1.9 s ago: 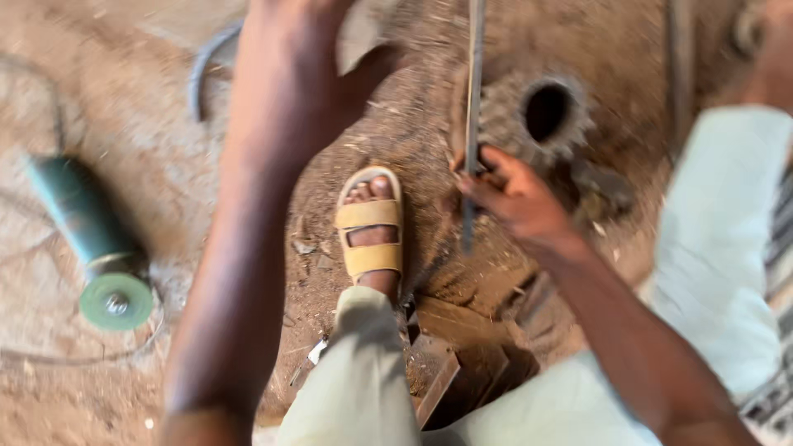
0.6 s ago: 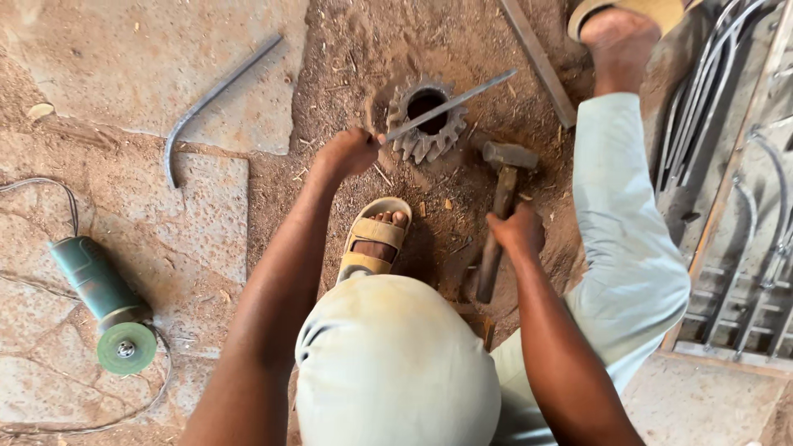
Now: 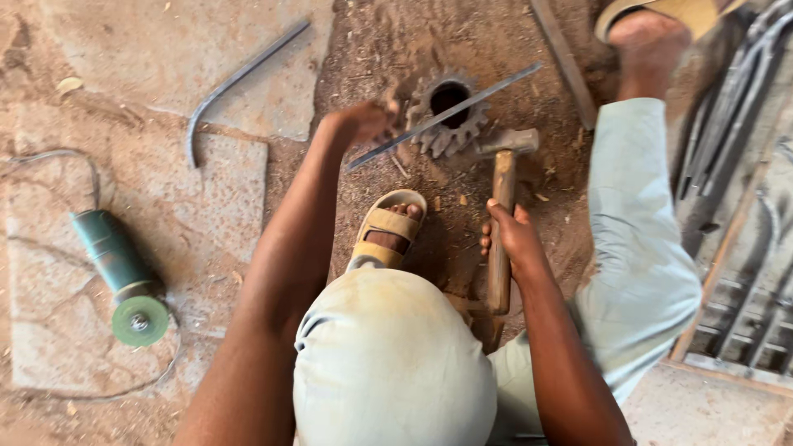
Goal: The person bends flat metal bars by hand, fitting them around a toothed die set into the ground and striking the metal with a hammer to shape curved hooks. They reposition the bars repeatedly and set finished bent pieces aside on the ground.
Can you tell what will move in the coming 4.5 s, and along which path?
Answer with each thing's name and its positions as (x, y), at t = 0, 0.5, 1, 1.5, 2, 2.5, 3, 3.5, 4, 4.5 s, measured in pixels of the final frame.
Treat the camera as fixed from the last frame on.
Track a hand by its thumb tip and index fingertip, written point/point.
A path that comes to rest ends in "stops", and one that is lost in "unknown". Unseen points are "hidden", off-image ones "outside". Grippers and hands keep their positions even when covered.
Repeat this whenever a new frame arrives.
flat metal bar: (444, 115) (444, 115) (431, 130) (388, 84) (417, 130) (424, 142) (422, 140) (416, 142) stops
wooden-handled hammer: (503, 198) (482, 205) (482, 205) (482, 205) (501, 204) (640, 146) (566, 123) (514, 133) (611, 87) (523, 151)
left hand: (399, 102)/(394, 137) (326, 80)/(327, 77) (383, 202)/(386, 196) (404, 174)/(411, 167) (384, 200)/(389, 196) (382, 207)/(383, 203) (385, 200)/(383, 196) (365, 197)/(369, 186) (362, 196)/(365, 197) (367, 197)/(371, 195)
right hand: (492, 205)/(491, 210) (497, 145)/(503, 112) (503, 125)/(509, 129) (412, 197)/(411, 177) (483, 218)/(494, 222) (603, 169)/(615, 164) (550, 122)/(565, 111) (513, 119)/(535, 100) (594, 60)/(603, 32) (526, 142)/(515, 145)

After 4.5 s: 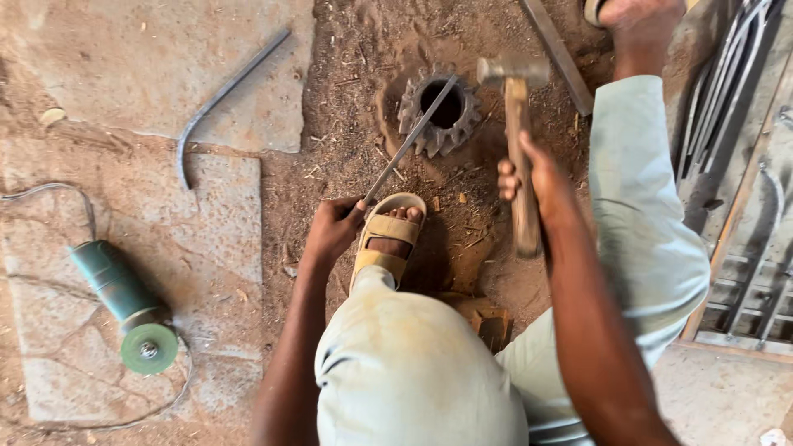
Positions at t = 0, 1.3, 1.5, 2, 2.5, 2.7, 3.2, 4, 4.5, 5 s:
flat metal bar: (409, 142) (429, 155) (406, 150) (409, 149) (429, 159) (429, 165) (436, 124) (449, 100) (451, 81) (448, 89)
wooden-handled hammer: (519, 142) (487, 199) (487, 199) (487, 199) (487, 199) (487, 199) (487, 199) (504, 190) (725, 153) (497, 127)
left hand: (365, 202)/(369, 199) (368, 147)/(362, 136) (356, 159)/(345, 148) (368, 160)/(357, 149) (377, 167)/(366, 170) (373, 175)/(364, 179) (386, 151)/(383, 163) (402, 146)/(398, 169) (395, 122)/(386, 132) (412, 116)/(401, 116)
right hand: (522, 134)/(510, 136) (459, 164)/(451, 138) (485, 150)/(482, 131) (500, 143)/(493, 129) (497, 151)/(496, 141) (495, 161)/(493, 144) (512, 113)/(513, 99) (492, 200)/(495, 203) (679, 146)/(664, 157) (494, 119)/(520, 101)

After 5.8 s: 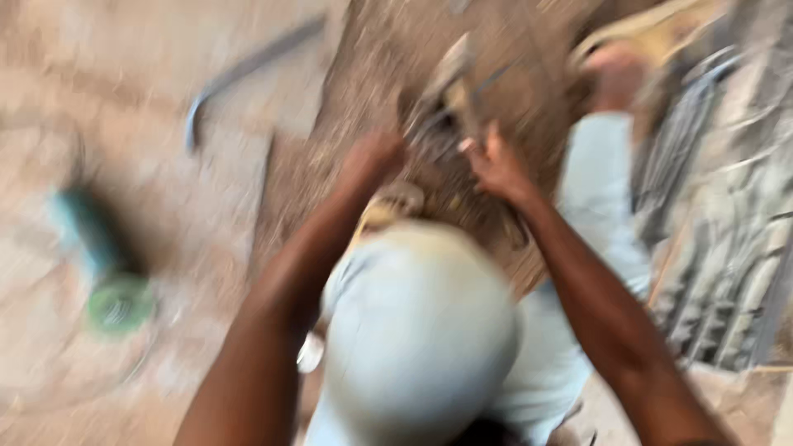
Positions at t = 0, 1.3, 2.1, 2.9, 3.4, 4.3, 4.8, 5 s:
flat metal bar: (449, 105) (434, 115) (429, 116) (411, 121) (406, 121) (395, 118) (389, 119) (389, 115)
wooden-handled hammer: (475, 130) outside (741, 118) (746, 121) (510, 127) (767, 131) (525, 128) (665, 139)
left hand: (403, 142)/(395, 144) (377, 150)/(369, 163) (370, 148)/(363, 157) (353, 144)/(349, 152) (354, 137)/(350, 143) (333, 133)/(336, 134) (331, 124)/(329, 127) (330, 121)/(326, 123)
right hand: (474, 138)/(492, 129) (731, 23)/outside (721, 57)/(739, 25) (710, 50)/outside (510, 127)/(511, 130) (641, 24)/(645, 20) (512, 135)/(513, 148) (605, 104)/(594, 113)

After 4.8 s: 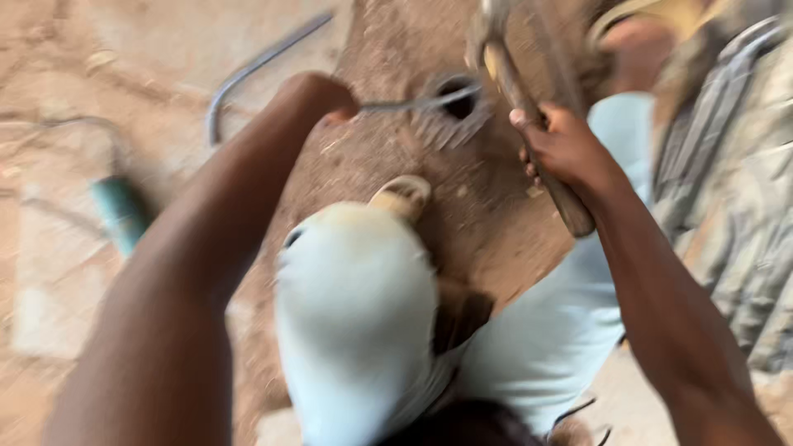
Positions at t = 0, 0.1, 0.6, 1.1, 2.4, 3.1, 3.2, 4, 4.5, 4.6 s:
flat metal bar: (399, 107) (398, 102) (394, 101) (397, 104) (441, 107) (437, 116) (434, 117) (463, 101) (448, 102) (444, 108)
wooden-handled hammer: (527, 109) (663, 112) (481, 117) hidden (505, 187) (503, 201) (502, 199) (704, 172) (538, 149) (560, 141)
left hand: (342, 112)/(341, 116) (340, 109)/(337, 112) (352, 105)/(346, 108) (342, 103)/(335, 110) (389, 164)/(382, 182) (376, 136)/(361, 155) (374, 133)/(355, 152) (391, 139)/(386, 137) (383, 134)/(378, 136) (378, 136)/(373, 137)
right hand: (517, 117)/(521, 131) (609, 80)/(601, 90) (486, 130)/(494, 151) unknown

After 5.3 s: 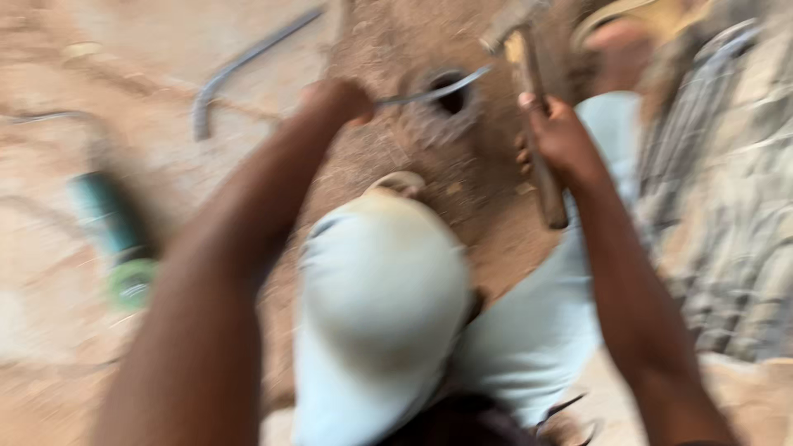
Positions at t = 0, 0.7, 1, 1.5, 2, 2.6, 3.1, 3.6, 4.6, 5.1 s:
flat metal bar: (419, 98) (397, 82) (398, 90) (398, 101) (343, 56) (259, 62) (246, 62) (252, 70) stops
wooden-handled hammer: (533, 105) (496, 115) (688, 67) (524, 141) (499, 186) (491, 207) stops
left hand: (357, 117)/(357, 115) (356, 83)/(346, 76) (362, 81)/(342, 70) (350, 99)/(343, 106) (320, 118)/(352, 156) (260, 161)/(244, 148) (212, 143)/(202, 141) stops
right hand: (522, 94)/(523, 113) (492, 115)/(513, 105) outside/(678, 4) (523, 143)/(508, 158) (482, 169)/(475, 171) (307, 68)/(296, 57) (268, 55)/(252, 53) (262, 62)/(256, 58) (320, 28)/(314, 26) (323, 25)/(315, 23)

